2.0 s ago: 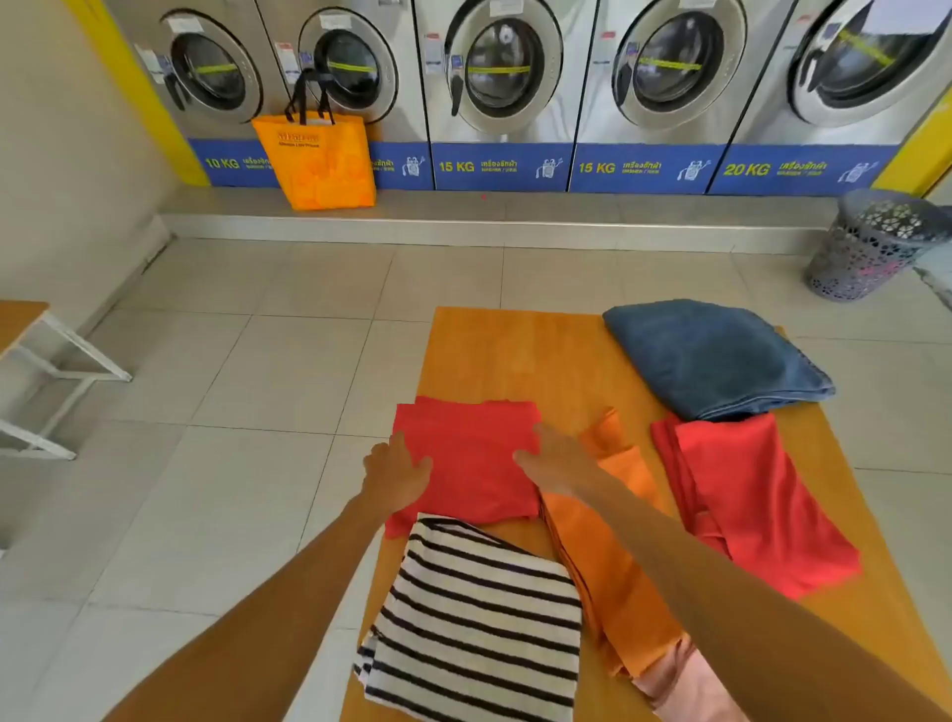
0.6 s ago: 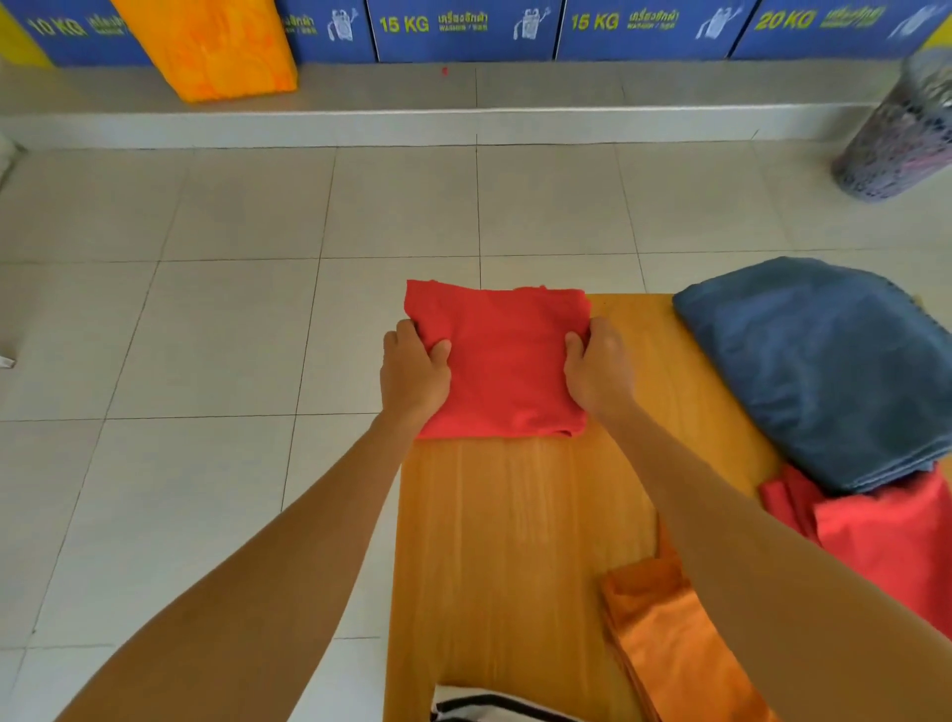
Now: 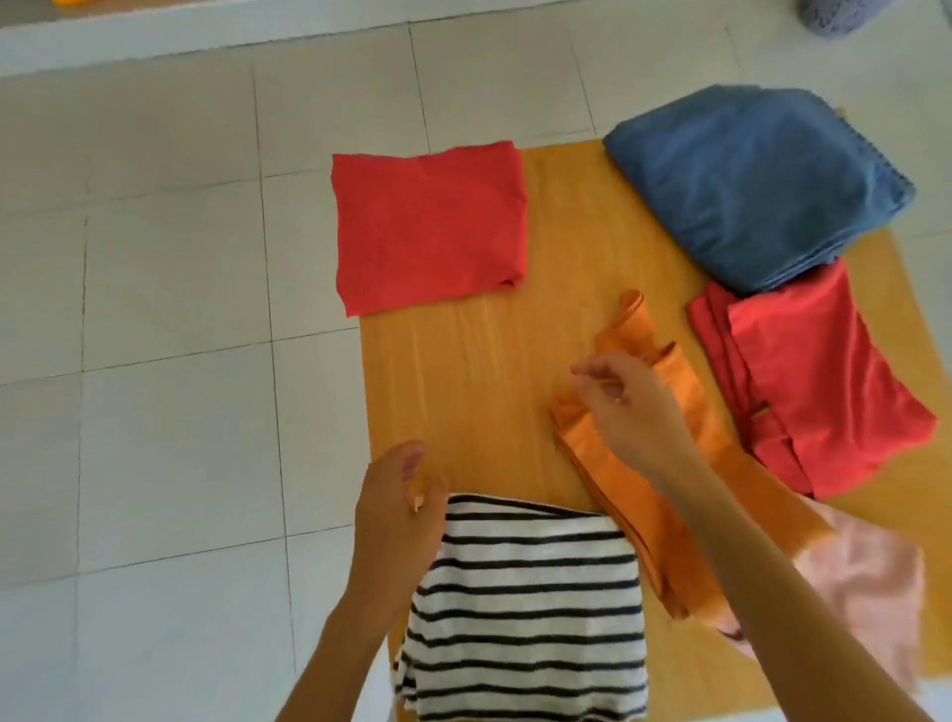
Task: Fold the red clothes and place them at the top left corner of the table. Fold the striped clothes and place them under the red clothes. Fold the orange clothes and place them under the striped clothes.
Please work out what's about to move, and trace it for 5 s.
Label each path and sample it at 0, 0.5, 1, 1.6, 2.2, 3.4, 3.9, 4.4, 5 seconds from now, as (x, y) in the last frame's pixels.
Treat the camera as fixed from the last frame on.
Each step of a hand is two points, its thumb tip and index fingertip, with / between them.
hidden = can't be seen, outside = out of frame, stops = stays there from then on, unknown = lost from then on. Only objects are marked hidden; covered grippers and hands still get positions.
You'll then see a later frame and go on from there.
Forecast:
black and white striped shirt: (525, 610) (534, 628) (488, 505) (449, 388) stops
orange garment: (677, 499) (677, 499) (677, 499) (677, 499) (677, 499) (583, 516) (481, 547) (484, 536) (486, 539)
left hand: (440, 471)/(427, 441) (492, 552)/(434, 517) (430, 435)/(411, 422) (380, 339)/(339, 343) (620, 409)/(606, 366) (525, 522)/(466, 489) (431, 574)/(378, 549) (410, 509)/(372, 501) (422, 502)/(367, 486)
right hand: (577, 378)/(570, 374) (595, 575)/(624, 542) (532, 426)/(534, 391) (509, 328)/(530, 300) (748, 504)/(740, 490) (693, 447)/(728, 477) (546, 470)/(546, 459) (550, 450)/(552, 445) (543, 449)/(551, 436)

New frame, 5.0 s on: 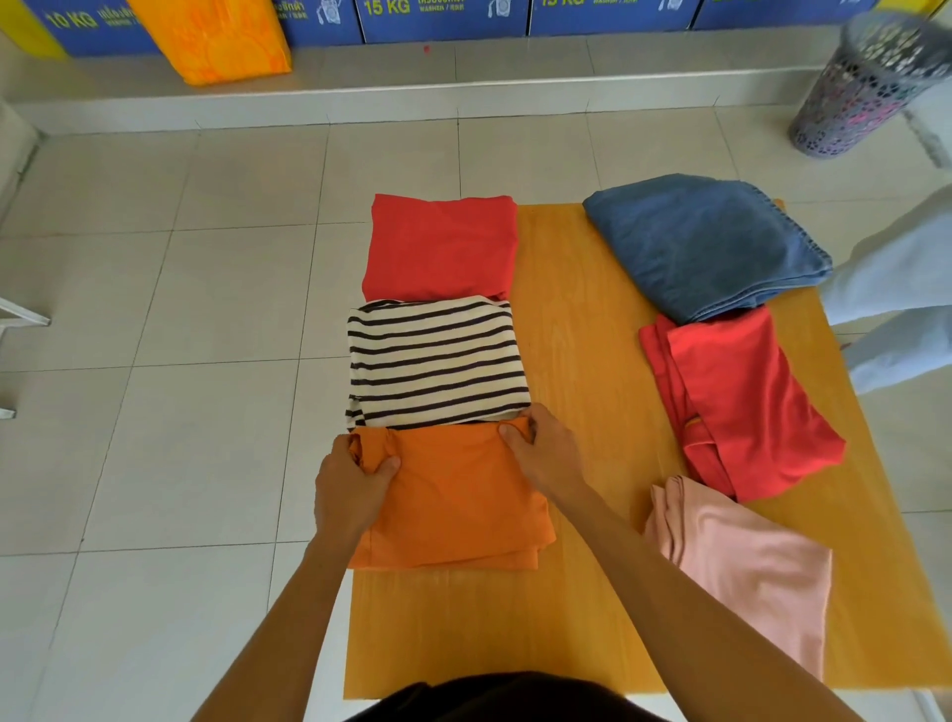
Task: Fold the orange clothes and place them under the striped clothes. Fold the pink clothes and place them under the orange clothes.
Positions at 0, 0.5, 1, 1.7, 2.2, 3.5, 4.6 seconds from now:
pink garment: (747, 570) (747, 570) (747, 570) (739, 590) (732, 607) (444, 594) (450, 607)
left hand: (401, 451)/(359, 437) (373, 483)/(338, 470) (466, 511)/(463, 484) (731, 544)/(668, 497) (754, 593)/(699, 562) (397, 559)/(359, 541) (399, 584)/(361, 577)
right hand: (505, 422)/(514, 417) (517, 473)/(531, 466) (536, 525)/(536, 506) (808, 585)/(801, 568) (796, 581)/(788, 585) (484, 574)/(492, 550) (486, 589)/(501, 579)

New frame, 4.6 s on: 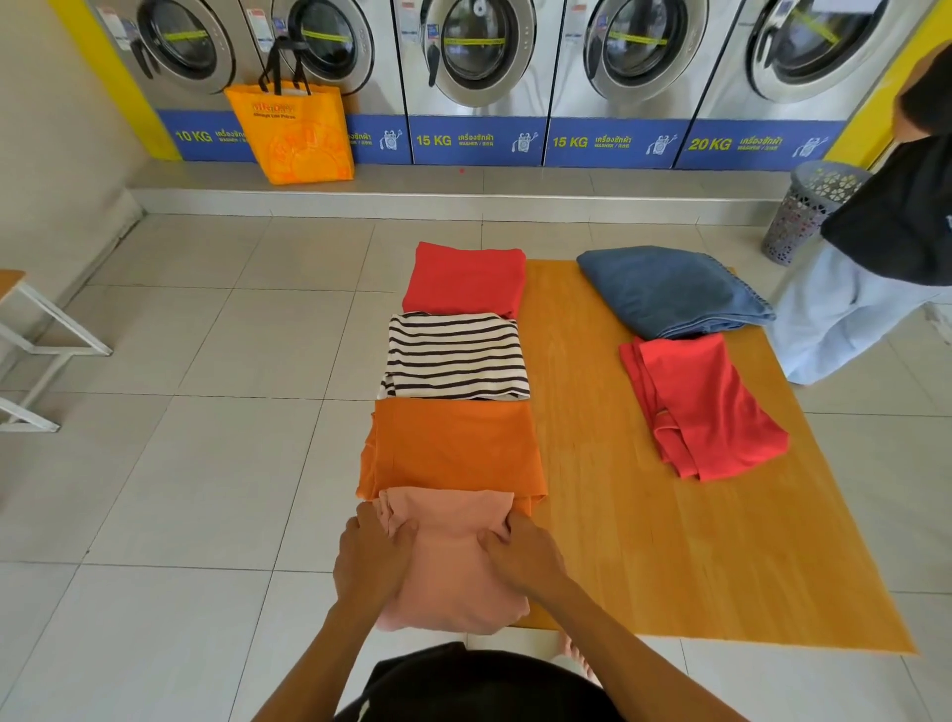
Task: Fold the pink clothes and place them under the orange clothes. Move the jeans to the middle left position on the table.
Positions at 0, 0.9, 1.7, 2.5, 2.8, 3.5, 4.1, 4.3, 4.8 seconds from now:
pink garment: (449, 558) (432, 536) stops
folded blue jeans: (672, 289) (672, 289) (672, 289) (681, 291) (673, 293) (649, 315) (581, 291) stops
folded red shorts: (701, 406) (701, 406) (701, 406) (716, 432) (719, 434) (716, 443) stops
left hand: (412, 509)/(378, 512) (567, 467)/(566, 451) (681, 399)/(664, 384) (681, 409)/(653, 385) (676, 390)/(654, 384) (621, 307)/(606, 325) (538, 306)/(524, 307) (541, 317)/(526, 307) (694, 357)/(668, 347)
right hand: (483, 524)/(497, 527) (596, 489)/(591, 481) (766, 397)/(757, 396) (720, 304)/(714, 325) (696, 288)/(701, 318) (690, 298)/(688, 297) (632, 295)/(630, 290) (640, 291)/(646, 284) (746, 391)/(745, 377)

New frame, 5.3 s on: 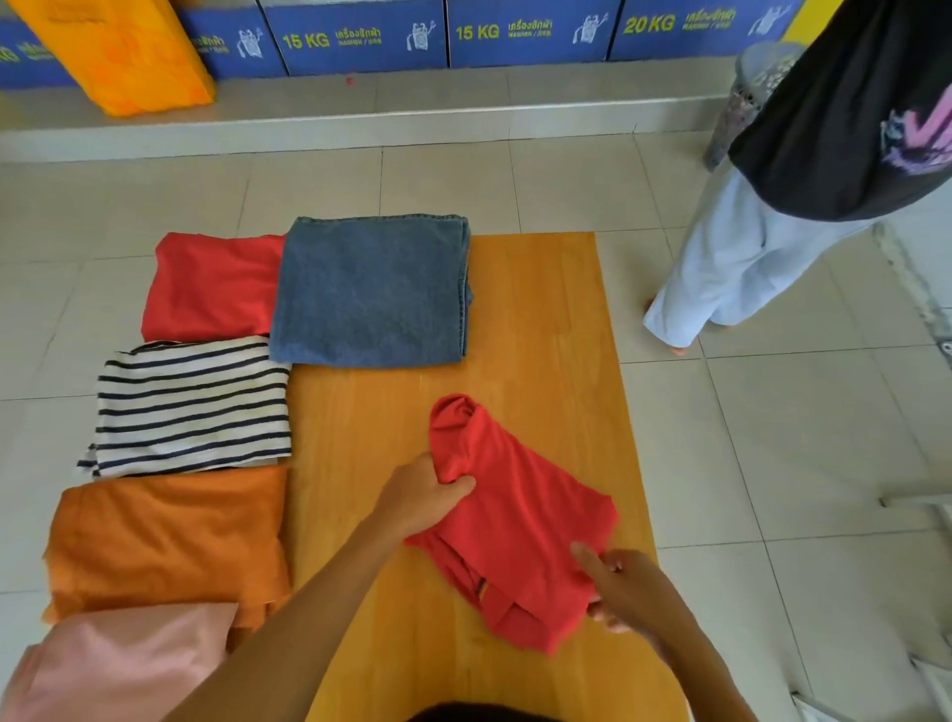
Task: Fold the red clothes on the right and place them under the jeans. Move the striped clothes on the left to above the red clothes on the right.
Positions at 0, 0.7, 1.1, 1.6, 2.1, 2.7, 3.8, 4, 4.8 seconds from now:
black and white striped shirt: (192, 406) (192, 406) (192, 406) (192, 406) (192, 406) (192, 406) (192, 406) (192, 406) (130, 414)
folded red shorts: (509, 524) (361, 424) (375, 419) stops
left hand: (479, 477)/(457, 470) (299, 421)/(280, 415) (356, 461)/(330, 410) (352, 460)/(316, 408) (299, 525)/(280, 473) (194, 628)/(194, 582) (120, 588)/(113, 543) (88, 524)/(87, 491) (121, 420)/(137, 420)
right hand: (571, 545)/(600, 594) (423, 397)/(431, 404) (443, 406)/(450, 405) (440, 414)/(450, 422) (456, 460)/(471, 449) (376, 571)/(375, 565) (220, 510)/(218, 512) (185, 460)/(215, 440) (205, 403)/(241, 423)

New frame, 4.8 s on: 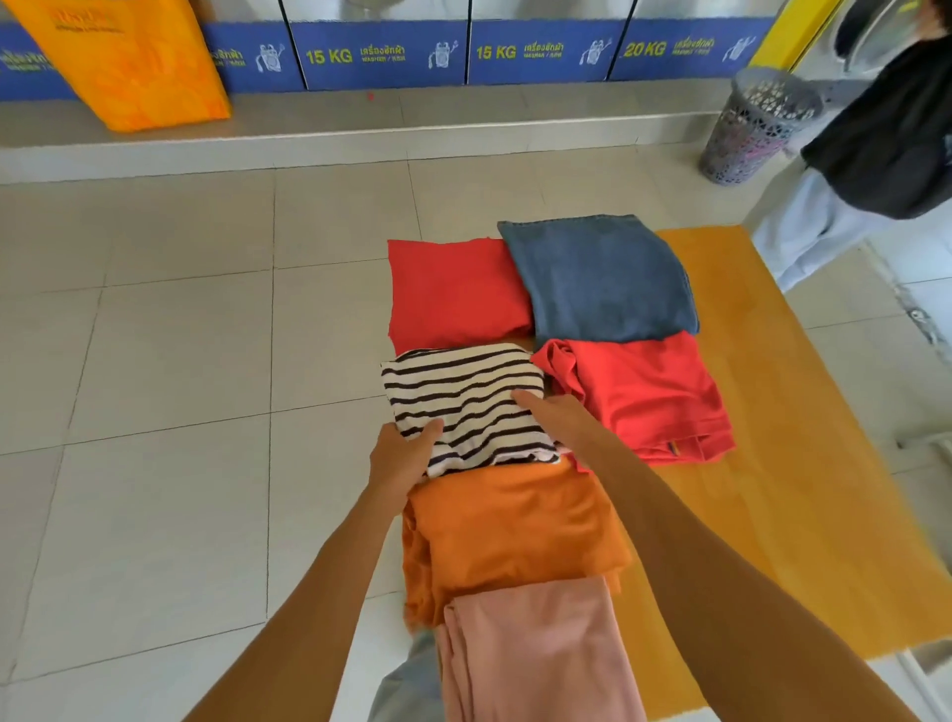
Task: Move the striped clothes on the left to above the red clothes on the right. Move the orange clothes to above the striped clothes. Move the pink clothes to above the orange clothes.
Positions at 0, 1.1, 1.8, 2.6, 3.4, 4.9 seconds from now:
black and white striped shirt: (469, 408) (464, 276) (477, 326) stops
orange garment: (509, 531) (509, 531) (507, 509) (478, 409) (474, 261) (487, 304)
pink garment: (535, 655) (535, 655) (535, 655) (535, 655) (535, 655) (531, 581)
left hand: (441, 417)/(418, 422) (423, 292)/(405, 284) (467, 513)/(423, 500) (415, 397)/(390, 388) (418, 257)/(395, 252) (499, 542)/(463, 524)
right hand: (514, 393)/(525, 413) (523, 265)/(533, 265) (575, 503)/(594, 487) (549, 373)/(554, 368) (539, 251)/(547, 256) (581, 529)/(591, 547)

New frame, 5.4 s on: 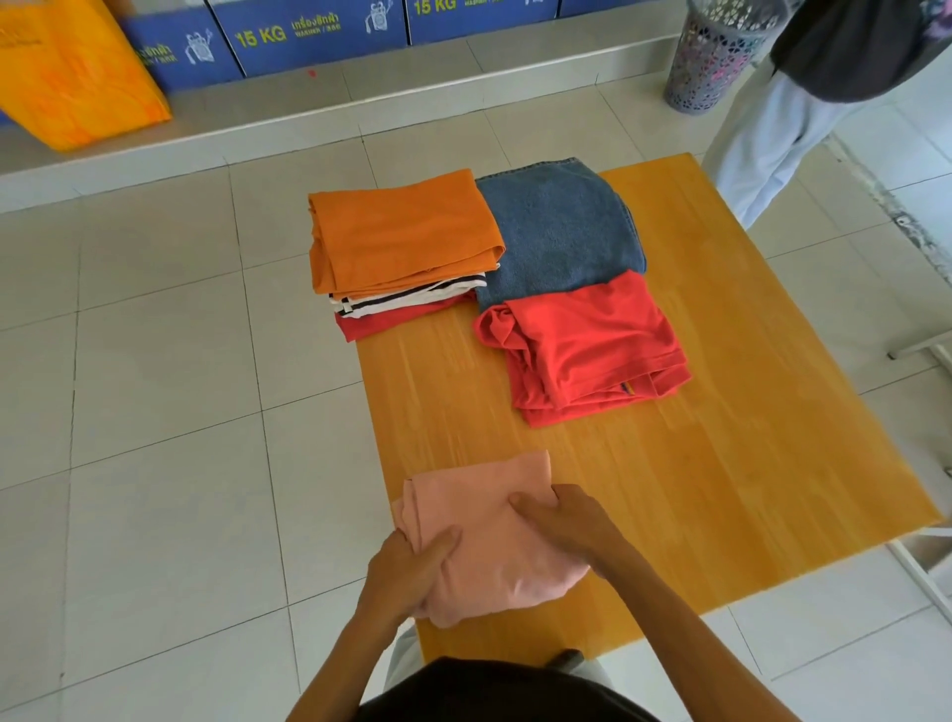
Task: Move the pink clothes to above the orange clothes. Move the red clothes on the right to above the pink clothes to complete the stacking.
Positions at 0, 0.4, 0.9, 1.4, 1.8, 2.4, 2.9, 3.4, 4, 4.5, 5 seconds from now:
pink garment: (486, 536) (477, 486) (432, 245) (419, 232) (406, 232) (411, 227) (414, 223) (410, 228) (410, 228) (410, 228) hidden
folded red shorts: (586, 347) (586, 347) (586, 347) (586, 347) (586, 347) (586, 347) (586, 347) (586, 347) (586, 347) (589, 352) (413, 181)
left hand: (457, 523)/(413, 524) (436, 458)/(398, 451) (379, 222)/(353, 216) (375, 199)/(363, 211) (375, 197)/(332, 196) (387, 279)/(365, 216) (380, 264)/(367, 220) (385, 214)/(359, 188) (455, 277)/(439, 252) (554, 335)/(544, 347) (346, 156)/(346, 171)
right hand: (515, 491)/(533, 499) (496, 445)/(507, 439) (471, 199)/(479, 211) (462, 197)/(475, 208) (455, 193)/(460, 197) (458, 186)/(460, 199) (464, 189)/(463, 202) (430, 211)/(429, 190) (548, 262)/(572, 243) (611, 310)/(620, 339) (458, 123)/(465, 157)

